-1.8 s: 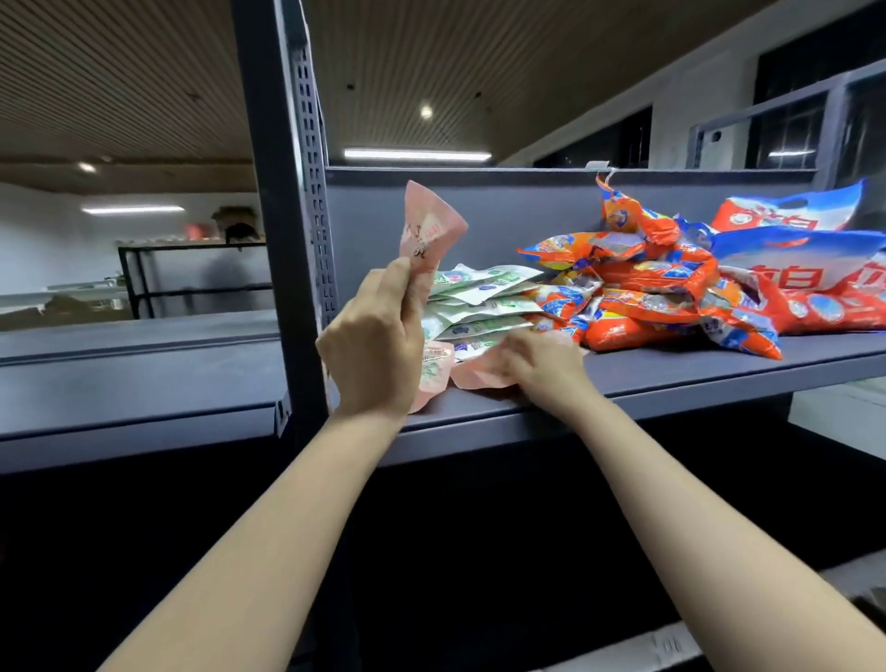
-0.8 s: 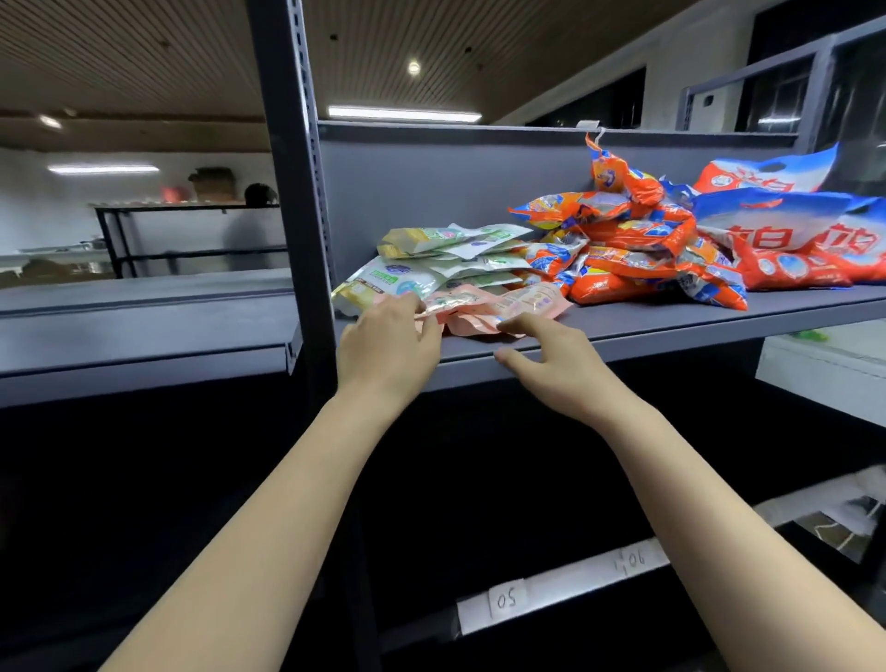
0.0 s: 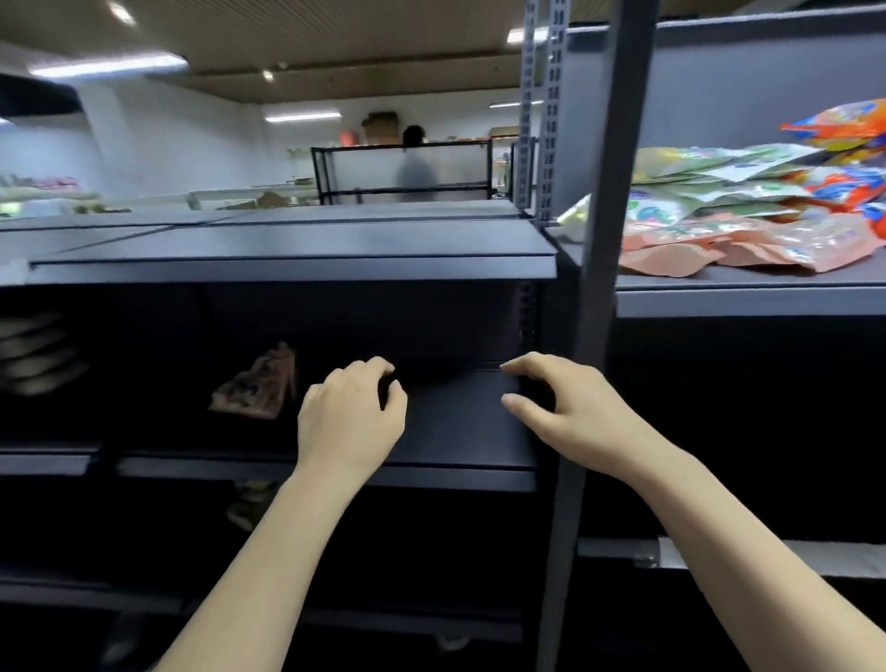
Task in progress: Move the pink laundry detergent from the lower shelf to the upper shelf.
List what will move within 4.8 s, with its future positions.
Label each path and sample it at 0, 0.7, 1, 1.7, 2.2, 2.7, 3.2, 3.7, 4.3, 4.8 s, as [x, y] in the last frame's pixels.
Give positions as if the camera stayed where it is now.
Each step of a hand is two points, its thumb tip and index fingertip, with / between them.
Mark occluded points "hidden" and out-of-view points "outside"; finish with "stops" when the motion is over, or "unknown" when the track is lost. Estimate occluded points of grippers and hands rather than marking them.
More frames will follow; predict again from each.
pink detergent pouch: [249, 396] [249, 396] [248, 393] [260, 395] [270, 413] [329, 377] [390, 355] [646, 242] [718, 132] [709, 225]
pink detergent pouch: hidden [279, 366] [279, 366] [285, 365] [303, 364] [332, 368] [454, 336] [873, 170] [819, 218] [811, 236]
left hand: [393, 376]/[391, 359] [223, 401]/[231, 388] [244, 418]/[259, 384] [256, 399]/[260, 379] [251, 419]/[271, 396] [284, 403]/[286, 383] [334, 345]/[351, 339] [649, 235]/[630, 216] [765, 117]/[727, 119] [739, 218]/[712, 223]
right hand: [502, 394]/[496, 366] [291, 392]/[307, 377] [277, 398]/[298, 386] [295, 384]/[285, 398] [326, 358]/[335, 359] [372, 352]/[368, 368] [508, 302]/[513, 319] outside [808, 239]/[773, 240] [806, 252]/[790, 232]

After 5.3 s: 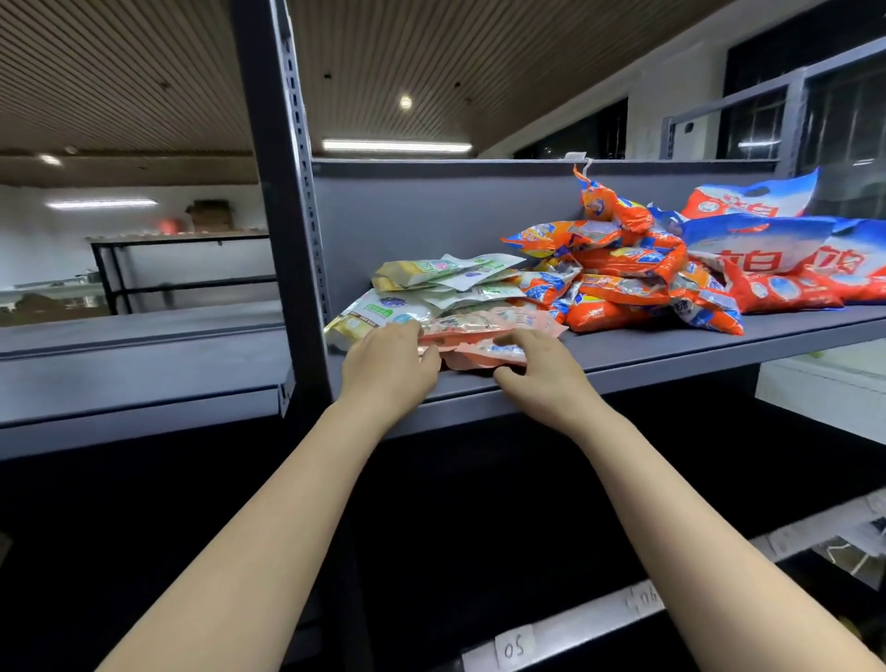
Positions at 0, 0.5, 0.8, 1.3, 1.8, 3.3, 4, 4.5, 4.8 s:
pink detergent pouch: outside outside outside outside outside outside [186, 543] [413, 377] [415, 306]
pink detergent pouch: outside outside outside outside outside [81, 562] [304, 524] [553, 376] [633, 303]
left hand: [430, 340]/[418, 338] [248, 440]/[260, 418] [48, 536]/[71, 504] outside outside outside [49, 504]/[85, 521] [335, 300]/[354, 325] [366, 229]/[394, 260]
right hand: [497, 366]/[496, 336] [391, 466]/[379, 421] [232, 547]/[226, 499] [10, 619]/[48, 572] outside/[19, 599] [65, 511]/[79, 520] [277, 458]/[295, 466] [590, 283]/[582, 316] [684, 207]/[668, 230]

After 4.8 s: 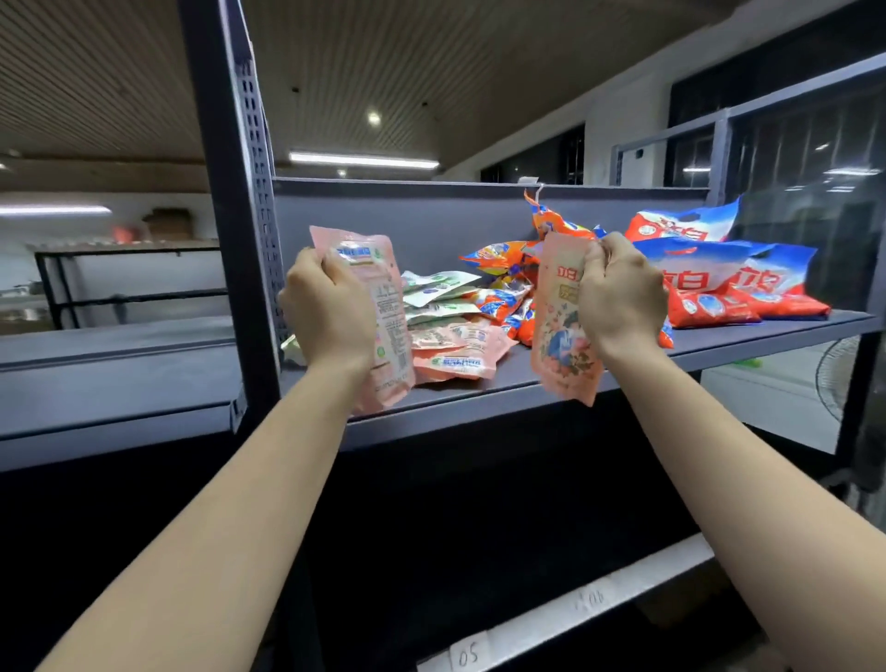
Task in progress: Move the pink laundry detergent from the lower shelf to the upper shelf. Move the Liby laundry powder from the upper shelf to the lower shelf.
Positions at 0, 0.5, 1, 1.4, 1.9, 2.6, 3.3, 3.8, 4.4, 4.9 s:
pink detergent pouch: [368, 321] [409, 274] [429, 333] [407, 335] [407, 335] hidden hidden hidden hidden hidden
pink detergent pouch: [569, 319] [506, 341] [491, 347] [495, 352] [495, 352] [495, 352] [495, 352] [495, 352] [495, 352] hidden
red and blue Liby powder bag: [695, 283] [695, 283] [695, 283] [695, 283] [695, 283] [695, 283] [700, 284] [700, 292] [769, 292] [803, 402]
red and blue Liby powder bag: [775, 283] [775, 283] [775, 283] [775, 283] [775, 283] [775, 283] [780, 280] [759, 285] [882, 259] [872, 373]
left hand: [316, 251]/[342, 280] [422, 232]/[413, 243] [488, 311]/[478, 324] [528, 313]/[506, 315] [594, 351]/[569, 340] [744, 321]/[718, 321] [716, 295]/[675, 291] [711, 284]/[690, 298] [769, 272]/[747, 295] [794, 383]/[783, 409]
right hand: [603, 236]/[593, 255] [471, 339]/[473, 336] [502, 344]/[497, 331] [604, 337]/[592, 318] [707, 366]/[685, 343] [822, 338]/[804, 318] [810, 300]/[817, 296] [790, 286]/[779, 287] outside outside

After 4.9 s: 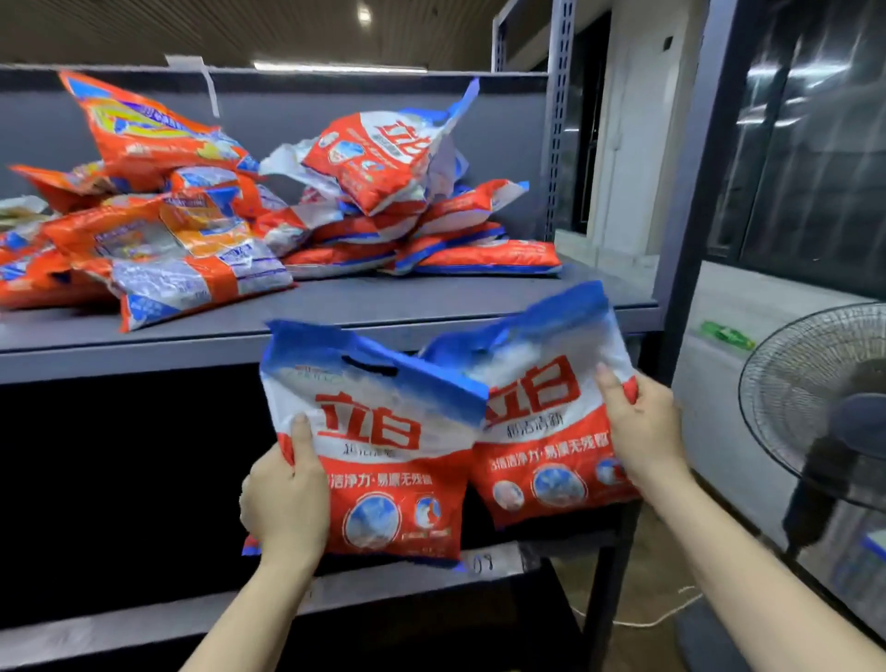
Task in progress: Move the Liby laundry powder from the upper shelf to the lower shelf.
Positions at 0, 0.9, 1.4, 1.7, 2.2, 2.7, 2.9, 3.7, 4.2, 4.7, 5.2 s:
red and blue Liby powder bag: [368, 443] [391, 412] [386, 394] [393, 391] [393, 383] [398, 386] [403, 381] [404, 373] stops
red and blue Liby powder bag: [543, 409] [500, 391] [496, 380] [491, 377] stops
red and blue Liby powder bag: [385, 150] [385, 150] [385, 150] [385, 150] [385, 150] [385, 150] [385, 150] [385, 150] [388, 149] [392, 160] [449, 210]
red and blue Liby powder bag: [468, 208] [468, 208] [468, 208] [468, 208] [468, 208] [468, 208] [468, 208] [468, 208] [465, 207] [482, 185] [566, 213]
left hand: [296, 415]/[313, 451] [346, 395]/[358, 412] [366, 382]/[368, 395] [374, 379]/[361, 391] [438, 370]/[444, 351] [435, 386]/[432, 379] [440, 395]/[434, 390] [382, 220]/[371, 240] [382, 207]/[385, 152] [379, 197]/[387, 156] [471, 289]/[454, 268]
right hand: [599, 360]/[610, 408] [546, 370]/[535, 376] [506, 380]/[528, 373] [498, 386]/[512, 367] [499, 403]/[508, 376] [504, 399]/[504, 387] [510, 404]/[511, 386] [508, 237]/[513, 252] [456, 187]/[477, 214] [479, 199]/[477, 192] [553, 253]/[554, 219]

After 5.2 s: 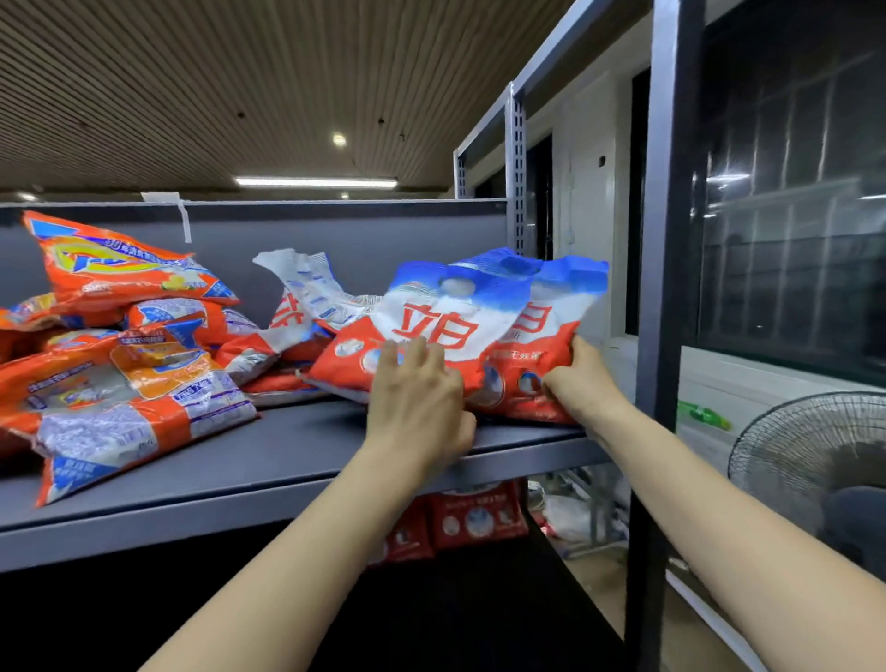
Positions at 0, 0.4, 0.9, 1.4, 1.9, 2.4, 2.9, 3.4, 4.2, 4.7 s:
red and blue Liby powder bag: [422, 337] [426, 366] [395, 356] [392, 515] [345, 631] [361, 543] [370, 522] [373, 523] [380, 542] [380, 542]
red and blue Liby powder bag: [540, 337] [543, 352] [554, 326] [602, 482] [541, 583] [491, 515] [473, 499] [474, 502] [480, 519] [480, 519]
left hand: [450, 425]/[431, 401] [391, 372]/[356, 362] [315, 344]/[323, 356] [283, 526]/[294, 533] [267, 666]/outside [298, 559]/[299, 573] [334, 528]/[307, 547] [413, 581]/[379, 544] [425, 591]/[406, 569] [435, 467]/[416, 497]
right hand: [532, 380]/[528, 342] [528, 343]/[528, 339] [566, 317]/[556, 333] [671, 436]/[682, 490] [594, 574]/[587, 590] [528, 497]/[517, 513] [492, 490]/[510, 496] [491, 557]/[499, 512] [511, 598]/[507, 540] [501, 504]/[512, 502]

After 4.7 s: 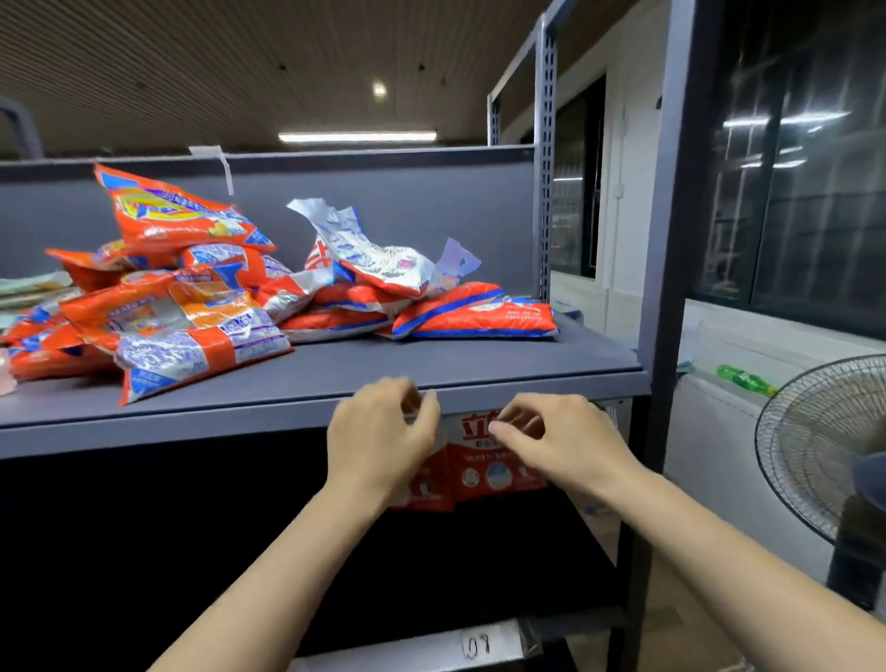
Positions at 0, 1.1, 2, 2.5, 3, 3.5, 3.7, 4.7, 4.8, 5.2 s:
red and blue Liby powder bag: [367, 259] [371, 263] [368, 239] [478, 290] [483, 308] [451, 314] [405, 289] [373, 522] [372, 514] [383, 477]
red and blue Liby powder bag: [448, 270] [425, 274] [490, 237] [545, 315] [565, 325] [561, 305] [556, 285] [529, 502] [519, 493] [505, 473]
left hand: [431, 389]/[414, 413] [332, 262]/[332, 280] [342, 217]/[355, 232] [439, 276]/[450, 274] [447, 279]/[434, 276] [385, 273]/[384, 288] [316, 267]/[319, 275] [313, 540]/[304, 540] [320, 527]/[309, 530] [332, 481]/[332, 481]
right hand: [488, 423]/[501, 424] [434, 250]/[433, 270] [543, 148]/[537, 144] [535, 275]/[539, 270] [547, 290]/[539, 290] [569, 297]/[571, 296] [587, 275]/[577, 280] [581, 481]/[569, 485] [564, 475]/[557, 477] [531, 444]/[522, 449]

